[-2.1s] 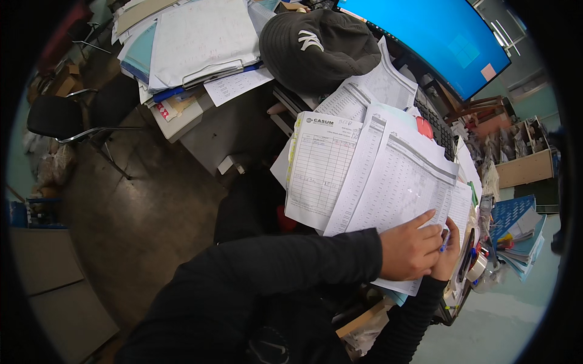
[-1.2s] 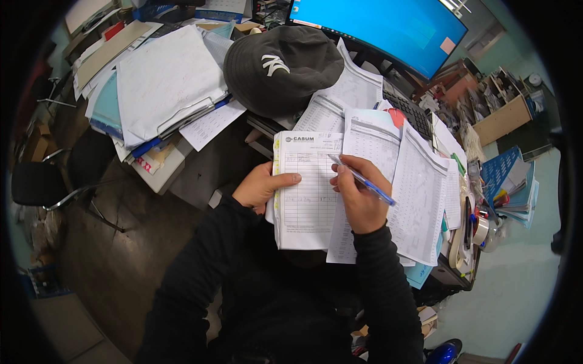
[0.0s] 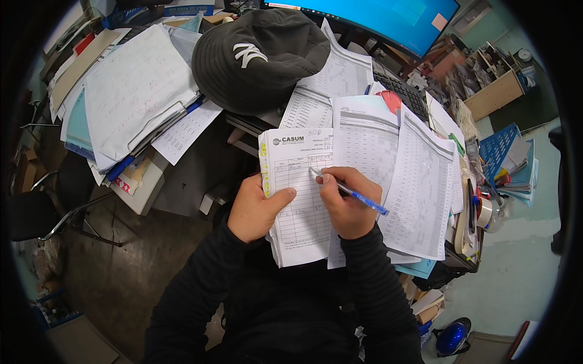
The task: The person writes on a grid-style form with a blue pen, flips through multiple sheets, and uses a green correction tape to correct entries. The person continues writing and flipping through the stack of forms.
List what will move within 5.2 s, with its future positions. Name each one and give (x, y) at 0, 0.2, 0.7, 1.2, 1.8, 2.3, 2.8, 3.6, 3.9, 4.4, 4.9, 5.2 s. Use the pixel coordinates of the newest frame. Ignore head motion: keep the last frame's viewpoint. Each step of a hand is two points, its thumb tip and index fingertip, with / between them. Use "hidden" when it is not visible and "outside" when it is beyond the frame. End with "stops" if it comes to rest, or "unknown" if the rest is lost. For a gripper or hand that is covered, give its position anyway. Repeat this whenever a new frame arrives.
blue ballpoint pen: (351, 192) (354, 189) (367, 194) (353, 213) (318, 215) (359, 200) (377, 182) (337, 189) (327, 188) (355, 190) (350, 188) (350, 193)
stack of grid forms with blue cover: (312, 196) (313, 196) (312, 195) (291, 187) (286, 183) (316, 196) (317, 196) (288, 187) (280, 187) (295, 193) (309, 195) (312, 197)
printed table sheet: (363, 173) (363, 173) (363, 173) (363, 173) (366, 165) (396, 168) (382, 169) stops
left hand: (293, 193)/(296, 179) (293, 192)/(298, 179) (289, 191)/(292, 178) (270, 183)/(270, 166) (260, 177)/(266, 164) (284, 186)/(284, 174) (291, 185)/(289, 171) (266, 183)/(264, 169) (259, 182)/(256, 168) (274, 186)/(271, 172) (284, 188)/(285, 177) (286, 191)/(286, 179)
right hand: (330, 177)/(328, 171) (332, 175)/(330, 168) (342, 174)/(340, 166) (334, 195)/(340, 182) (314, 206)/(314, 177) (352, 190)/(348, 168) (352, 172)/(352, 158) (323, 179)/(326, 168) (318, 179)/(321, 169) (330, 179)/(333, 170) (331, 179)/(332, 171) (332, 182)/(332, 174)

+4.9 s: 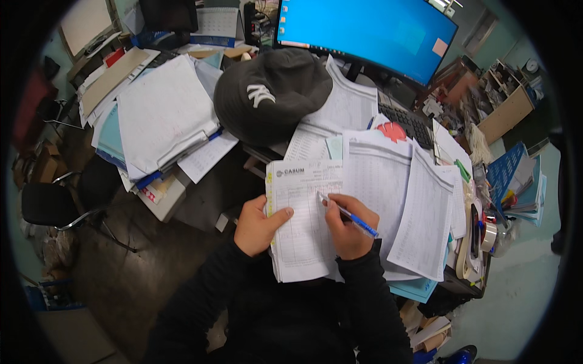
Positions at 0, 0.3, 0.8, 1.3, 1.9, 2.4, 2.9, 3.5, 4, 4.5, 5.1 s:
blue ballpoint pen: (348, 214) (347, 219) (343, 219) (336, 218) (347, 217) (350, 215) (350, 217) (362, 224) (362, 243) (328, 249) (350, 225)
stack of grid forms with blue cover: (314, 220) (317, 222) (312, 221) (301, 218) (315, 220) (318, 220) (318, 220) (312, 219) (318, 215) stops
printed table sheet: (375, 196) (375, 196) (375, 196) (375, 196) (375, 196) (375, 196) (375, 196) (375, 196) (374, 206) (378, 199) (401, 198)
left hand: (290, 212)/(292, 202) (292, 215)/(293, 205) (289, 214)/(290, 202) (281, 213)/(282, 198) (288, 211)/(289, 201) (290, 212)/(292, 201) (291, 211)/(293, 201) (285, 211)/(286, 200) (279, 213)/(263, 188) (288, 222)/(282, 214) (286, 221)/(287, 210)
right hand: (331, 206)/(332, 199) (331, 208)/(332, 201) (328, 208)/(330, 202) (323, 208)/(325, 202) (330, 206)/(330, 200) (332, 205)/(333, 198) (331, 205)/(333, 200) (344, 207)/(344, 199) (351, 236)/(354, 217) (319, 241)/(315, 220) (347, 218)/(350, 199)

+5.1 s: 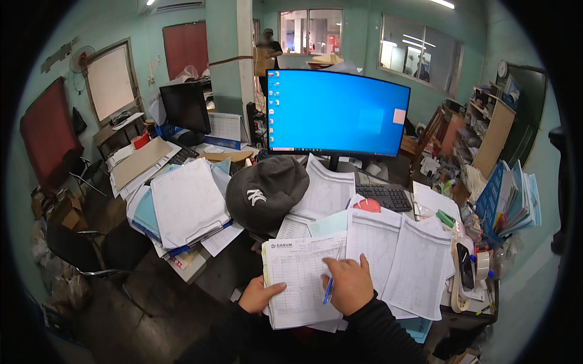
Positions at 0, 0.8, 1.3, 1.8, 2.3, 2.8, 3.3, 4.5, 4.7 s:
blue ballpoint pen: (331, 282) (356, 263) (352, 263) (354, 263) (355, 264) (354, 264) (360, 264) stops
right hand: (328, 277)/(328, 263) (340, 260)/(339, 259) (336, 261)/(336, 260) (338, 260)/(338, 259) (340, 260)/(340, 259) (337, 260)/(337, 259) (342, 260)/(342, 258) stops

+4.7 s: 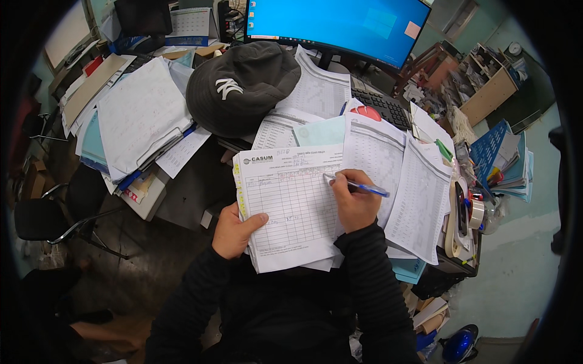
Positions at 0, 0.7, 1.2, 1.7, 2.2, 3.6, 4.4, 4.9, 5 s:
blue ballpoint pen: (357, 185) (341, 219) (382, 242) (394, 252) (401, 254) (411, 166) (391, 173) stops
stack of grid forms with blue cover: (297, 207) (301, 197) (308, 190) (360, 198) (360, 198) (319, 192) stops
printed table sheet: (375, 173) (386, 182) (409, 191) (417, 194) (415, 191) (400, 155) stops
left hand: (264, 216)/(267, 202) (251, 207)/(250, 193) (231, 197)/(224, 185) (214, 188)/(212, 172) (257, 194)/(255, 177) (387, 238)/(377, 194) (381, 240)/(367, 203) stops
right hand: (338, 177)/(337, 176) (329, 201)/(333, 184) (368, 231)/(379, 216) (381, 245)/(393, 229) (389, 245)/(398, 230) (395, 158)/(391, 158) (372, 170)/(371, 169) stops

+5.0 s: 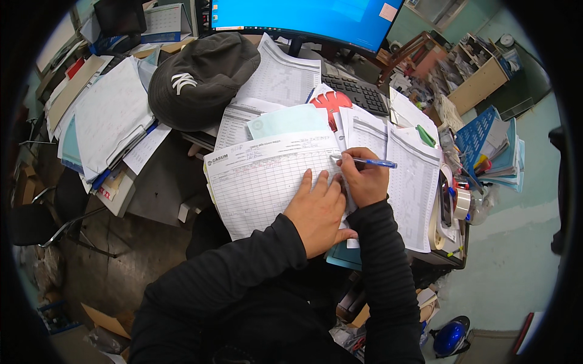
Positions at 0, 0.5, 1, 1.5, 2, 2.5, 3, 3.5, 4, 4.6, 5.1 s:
blue ballpoint pen: (364, 161) (388, 156) (375, 146) (383, 149) (392, 152) (368, 162) (367, 158) (416, 194) (375, 218) (380, 201) (371, 188)
stack of grid forms with blue cover: (276, 185) (277, 177) (301, 158) (302, 154) (284, 178) (275, 190) (274, 186) (279, 190) (282, 188) (278, 192) (279, 182)
printed table sheet: (369, 142) (369, 142) (369, 142) (369, 142) (369, 142) (369, 142) (369, 142) (369, 142) (365, 174) (359, 164) (356, 153)
left hand: (353, 233)/(336, 193) (365, 232)/(350, 198) (394, 196)/(379, 159) (392, 189)/(375, 155) (371, 227)/(353, 190) (353, 232)/(338, 189) (353, 229)/(339, 187) (265, 207)/(258, 180) (204, 208)/(206, 202) (204, 216)/(201, 199) (209, 198)/(207, 181)
right hand: (344, 156)/(343, 156) (363, 152)/(365, 149) (376, 139)/(380, 144) (375, 138)/(378, 140) (373, 150)/(374, 149) (348, 154)/(347, 154) (347, 154)/(347, 154) (403, 169)/(402, 154) (352, 218)/(373, 190) (361, 206)/(377, 177) (367, 184)/(373, 167)

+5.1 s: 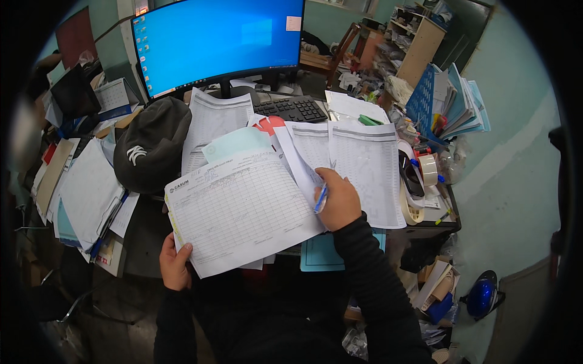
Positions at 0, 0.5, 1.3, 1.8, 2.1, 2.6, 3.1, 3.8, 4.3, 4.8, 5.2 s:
blue ballpoint pen: (324, 192) (393, 182) (432, 160) (318, 184) (309, 191) (337, 203) (404, 184) (372, 195) (265, 228) (317, 183) (298, 196)
stack of grid forms with blue cover: (244, 215) (250, 216) (241, 226) (236, 163) (253, 135) (271, 132) (373, 118) (361, 113) (210, 183) (210, 195) (212, 175)
printed table sheet: (366, 175) (363, 154) (380, 170) stops
printed table sheet: (303, 166) (363, 158) (379, 164) (379, 164) (348, 170) hidden hidden hidden (308, 177) (317, 163) (321, 162)
printed table sheet: (194, 159) (194, 159) (194, 159) (194, 159) (194, 159) (194, 159) (222, 209) (213, 190) (232, 266) stops
left hand: (188, 245)/(183, 231) (188, 253)/(174, 242) (184, 250)/(184, 242) (204, 154)/(203, 124) (249, 106)/(245, 82) (248, 113)/(263, 109) (274, 228)/(256, 194) (260, 185)/(257, 155) (135, 155)/(165, 151) (142, 193)/(149, 173) (148, 164)/(157, 146)
right hand: (319, 190)/(320, 173) (391, 171)/(390, 154) (422, 153)/(430, 138) (310, 192)/(307, 175) (299, 191)/(295, 176) (315, 191)/(324, 148) (385, 154)/(390, 140) (357, 159)/(363, 145) (252, 243)/(248, 204) (306, 187)/(309, 168) (294, 204)/(285, 187)

